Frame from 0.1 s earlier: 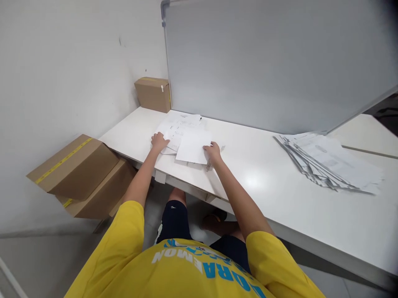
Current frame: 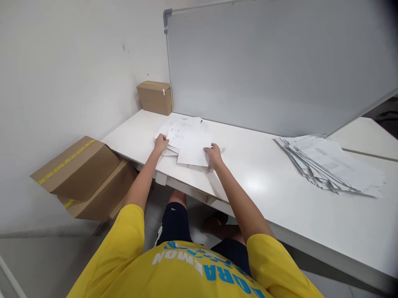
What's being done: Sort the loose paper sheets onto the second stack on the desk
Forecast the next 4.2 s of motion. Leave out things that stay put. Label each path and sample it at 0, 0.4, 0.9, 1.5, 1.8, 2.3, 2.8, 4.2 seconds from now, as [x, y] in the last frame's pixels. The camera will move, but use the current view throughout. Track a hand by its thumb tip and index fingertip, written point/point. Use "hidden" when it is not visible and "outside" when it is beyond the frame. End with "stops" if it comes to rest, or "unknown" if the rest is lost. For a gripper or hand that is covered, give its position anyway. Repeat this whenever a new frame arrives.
blank white paper sheets: [192, 147] [182, 162] [189, 192] [216, 197] [223, 210] [224, 209] [230, 213] [238, 185]
left hand: [169, 141]/[167, 138] [162, 170]/[162, 160] [174, 189]/[173, 188] [194, 194]/[194, 188] [201, 202]/[202, 195] [202, 192]/[202, 191] [208, 193]/[204, 181] [211, 162]/[213, 154]
right hand: [205, 149]/[208, 144] [194, 164]/[195, 163] [200, 185]/[200, 188] [226, 196]/[222, 193] [231, 202]/[226, 195] [230, 210]/[229, 199] [228, 217]/[224, 207] [232, 187]/[236, 181]

